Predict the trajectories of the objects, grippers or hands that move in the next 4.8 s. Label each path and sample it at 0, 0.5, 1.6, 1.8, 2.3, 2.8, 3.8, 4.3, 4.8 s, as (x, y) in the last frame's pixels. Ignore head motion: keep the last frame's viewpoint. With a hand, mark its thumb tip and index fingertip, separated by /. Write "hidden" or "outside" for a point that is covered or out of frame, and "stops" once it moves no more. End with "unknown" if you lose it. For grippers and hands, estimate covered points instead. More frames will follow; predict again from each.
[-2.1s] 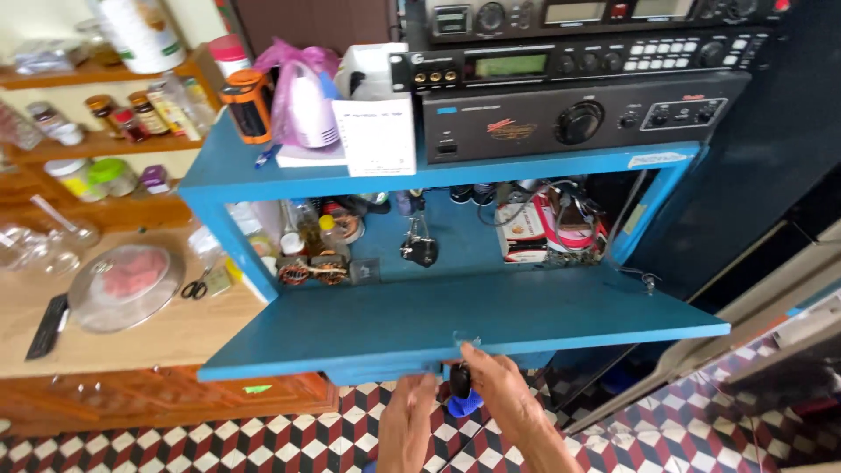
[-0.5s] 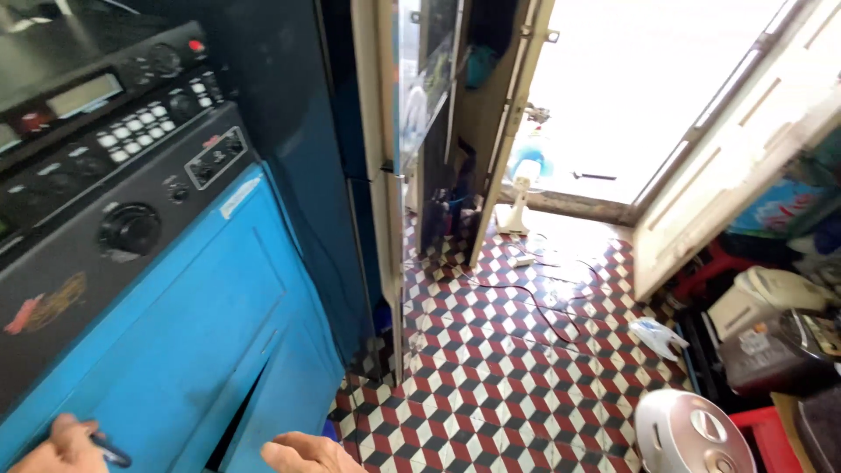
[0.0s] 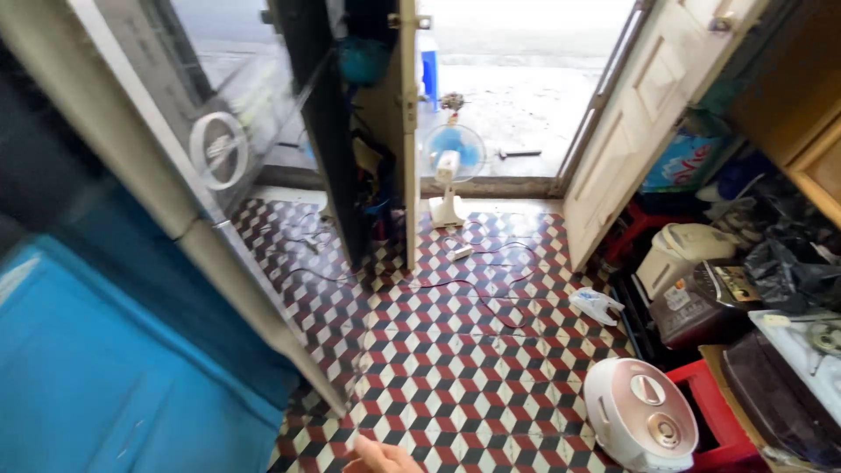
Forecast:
small white flip-top bottle with red label: hidden hidden (416, 149) (416, 149) (416, 149) (416, 149) (432, 135) (473, 84) (484, 51)
left hand: (362, 446)/(353, 441) (449, 351)/(469, 363) (481, 153)/(486, 159) (488, 135)/(483, 141) (475, 94)/(465, 103) (436, 105)/(429, 108) (435, 121)/(426, 121) (482, 81)/(462, 84) (488, 32)/(470, 44)

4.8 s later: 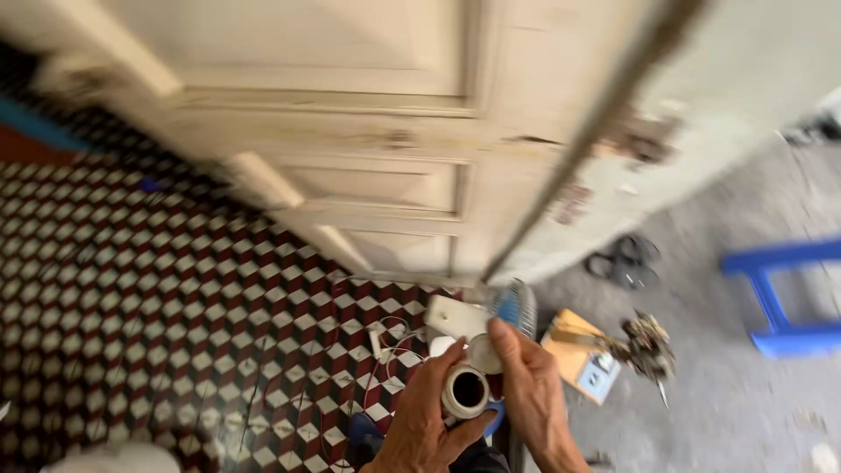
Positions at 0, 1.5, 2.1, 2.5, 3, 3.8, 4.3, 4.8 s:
small white flip-top bottle with red label: (465, 392) outside outside outside outside outside outside outside
left hand: (489, 410)/(456, 338) outside outside outside outside outside outside outside
right hand: (492, 331)/(475, 343) outside outside outside outside outside outside outside

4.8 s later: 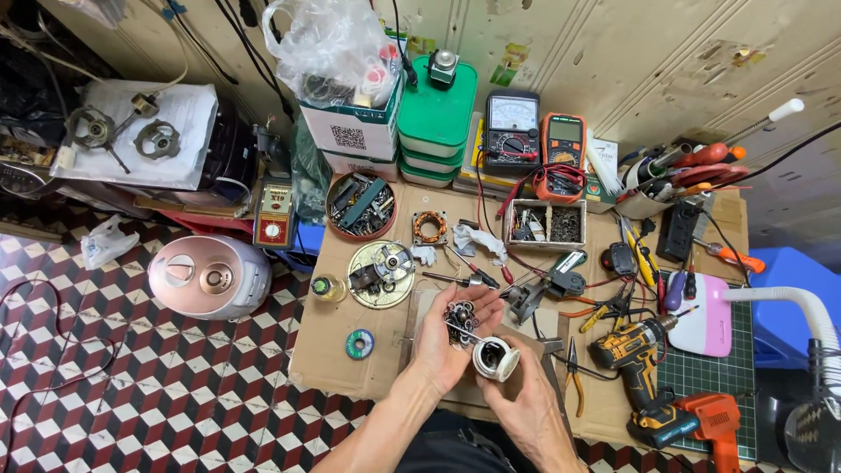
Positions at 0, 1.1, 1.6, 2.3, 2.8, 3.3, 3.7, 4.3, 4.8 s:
small white flip-top bottle with red label: (495, 360) (494, 344) (490, 338) (485, 339) (480, 341) (480, 341) (480, 341) (480, 341) (501, 337)
handful of small metal bushings and washers: (461, 322) (447, 308) (392, 278) (378, 312) (376, 330) (389, 331) (400, 328) (425, 315) (479, 312)
left hand: (451, 287)/(482, 290) (436, 275)/(463, 276) (377, 247)/(401, 243) (358, 277)/(391, 267) (355, 290)/(395, 275) (368, 297)/(403, 281) (378, 295)/(409, 281) (407, 279)/(439, 279) (462, 274)/(497, 287)
right hand: (481, 383)/(507, 340) (477, 357)/(505, 323) (480, 363)/(515, 324) (427, 318)/(428, 303) (378, 338)/(376, 315) (401, 329)/(407, 316) (431, 309)/(424, 296) (594, 337)/(578, 369) (510, 343)/(515, 375)

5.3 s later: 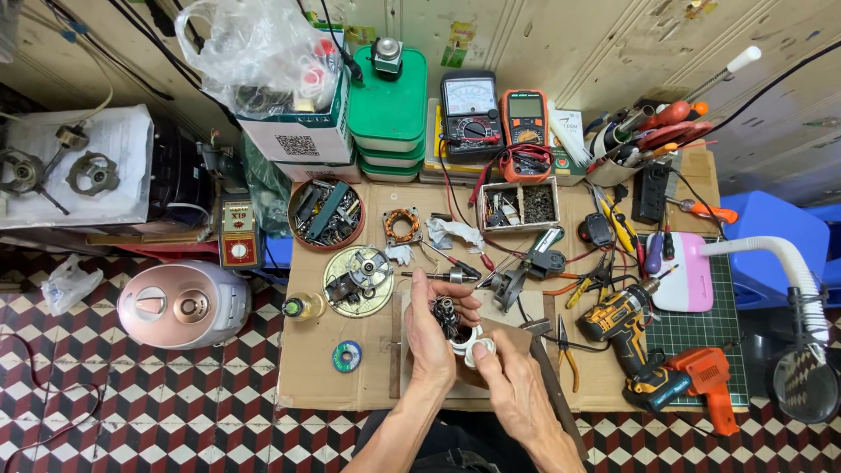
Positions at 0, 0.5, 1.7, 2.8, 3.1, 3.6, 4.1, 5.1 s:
small white flip-top bottle with red label: (467, 342) (461, 346) (466, 348) (500, 376) (478, 342) (481, 345) (429, 328) (427, 189)
left hand: (413, 276)/(462, 293) (409, 286)/(459, 309) (412, 295)/(468, 308) (482, 346)/(510, 315) (536, 374)/(540, 341) (449, 369)/(441, 318) (424, 352)/(413, 296) (385, 189)/(382, 187)
right hand: (484, 345)/(485, 356) (472, 361)/(470, 352) (482, 365)/(477, 356) (501, 366)/(487, 364) (531, 369)/(511, 350) (531, 353)/(515, 350) (442, 309)/(443, 309) (447, 181)/(450, 199)

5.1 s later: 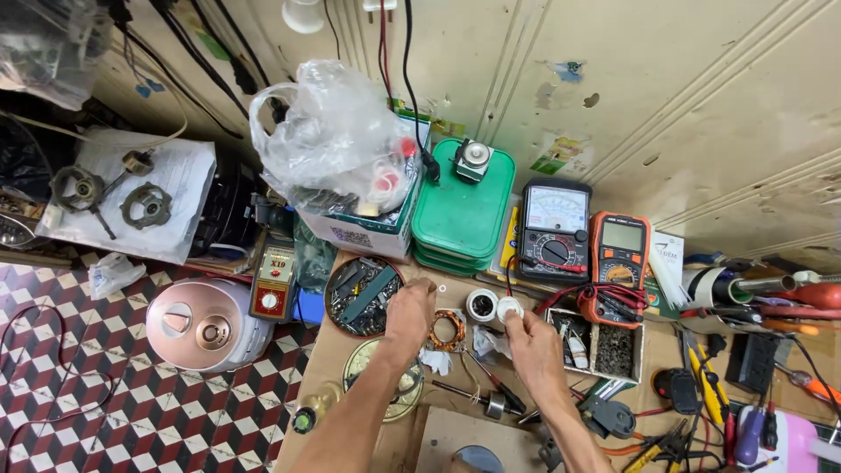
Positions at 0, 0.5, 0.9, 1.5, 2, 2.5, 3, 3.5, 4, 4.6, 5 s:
single small metal bushing: hidden hidden hidden (526, 394) (462, 426) (415, 463) outside outside outside outside outside
left hand: (435, 292)/(431, 287) (446, 288)/(436, 285) (444, 289)/(439, 287) (464, 293)/(467, 283) (450, 449)/(446, 422) outside outside outside outside outside/(422, 455) outside
right hand: (510, 312)/(508, 328) (501, 304)/(493, 319) (516, 335)/(502, 346) (540, 372)/(516, 374) (502, 399)/(467, 397) outside outside outside outside (720, 451)/(736, 437) (656, 383)/(693, 372)

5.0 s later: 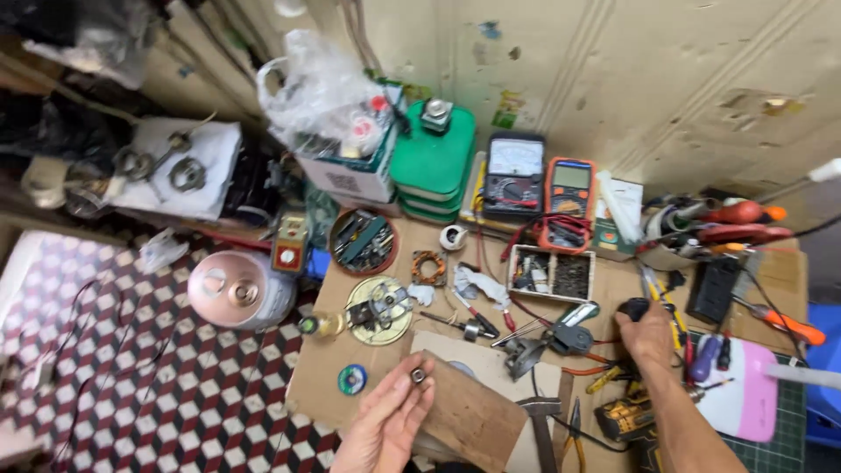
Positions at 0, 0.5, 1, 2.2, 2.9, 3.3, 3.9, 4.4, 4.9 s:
single small metal bushing: (418, 376) (429, 382) (415, 392) (401, 425) (402, 419) (402, 418) (399, 426) (399, 425) (400, 412)
black and gold headlamp: (635, 313) (597, 389) (524, 405) (463, 418) (459, 411) (457, 411) (451, 412) stops
left hand: (395, 382)/(411, 360) (412, 388)/(431, 366) (399, 405)/(419, 376) (407, 445)/(389, 393) (407, 439)/(388, 386) (407, 439)/(389, 387) (407, 444)/(384, 391) (410, 442)/(386, 389) (402, 432)/(390, 386)
right hand: (616, 314)/(651, 304) (628, 391)/(614, 374) (546, 420)/(543, 370) (491, 408)/(468, 401) (488, 399)/(465, 395) (486, 399)/(465, 395) (479, 401)/(457, 397) (478, 398)/(456, 396) (481, 401)/(463, 399)

